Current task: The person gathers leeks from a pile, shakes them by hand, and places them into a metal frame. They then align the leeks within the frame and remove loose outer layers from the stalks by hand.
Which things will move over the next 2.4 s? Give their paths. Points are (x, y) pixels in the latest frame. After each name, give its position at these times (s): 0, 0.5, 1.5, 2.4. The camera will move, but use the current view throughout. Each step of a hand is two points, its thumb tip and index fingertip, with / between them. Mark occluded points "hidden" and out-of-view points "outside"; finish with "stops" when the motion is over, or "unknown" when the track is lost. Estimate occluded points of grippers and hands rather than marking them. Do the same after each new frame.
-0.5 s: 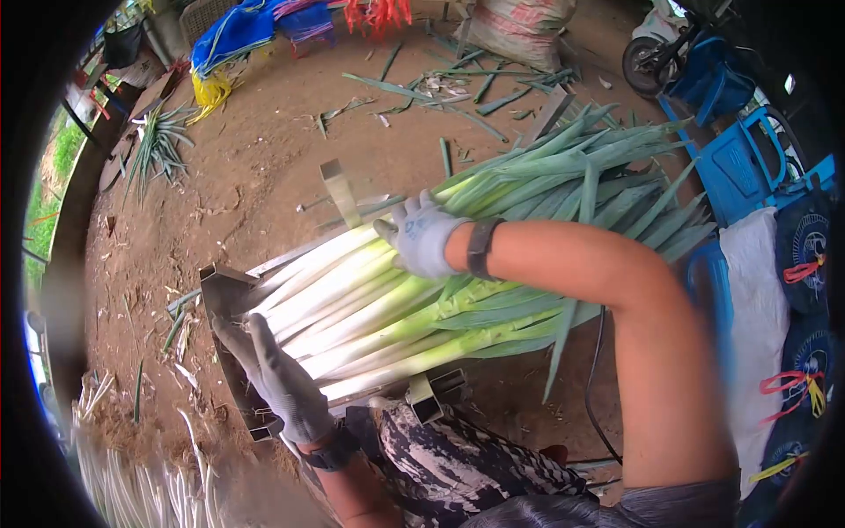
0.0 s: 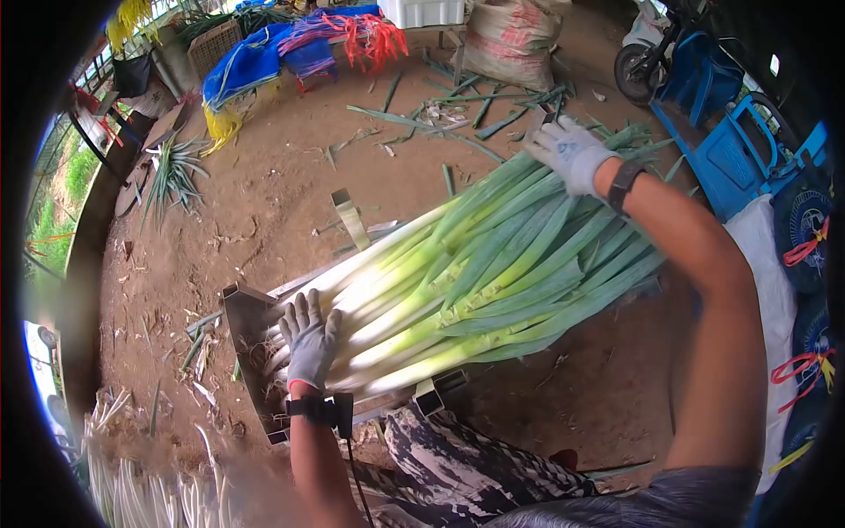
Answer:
bundle of trimmed leeks: (456, 280) (432, 282) (391, 341) (391, 341)
long white-stalked leek: hidden hidden (381, 507) (403, 526)
left hand: (337, 314)/(312, 293) (295, 381)/(284, 351) (386, 512)/(378, 510) (374, 527)/outside
right hand: (568, 193)/(525, 148) (609, 160)/(593, 129) (441, 331)/(425, 312) (424, 323)/(431, 311)

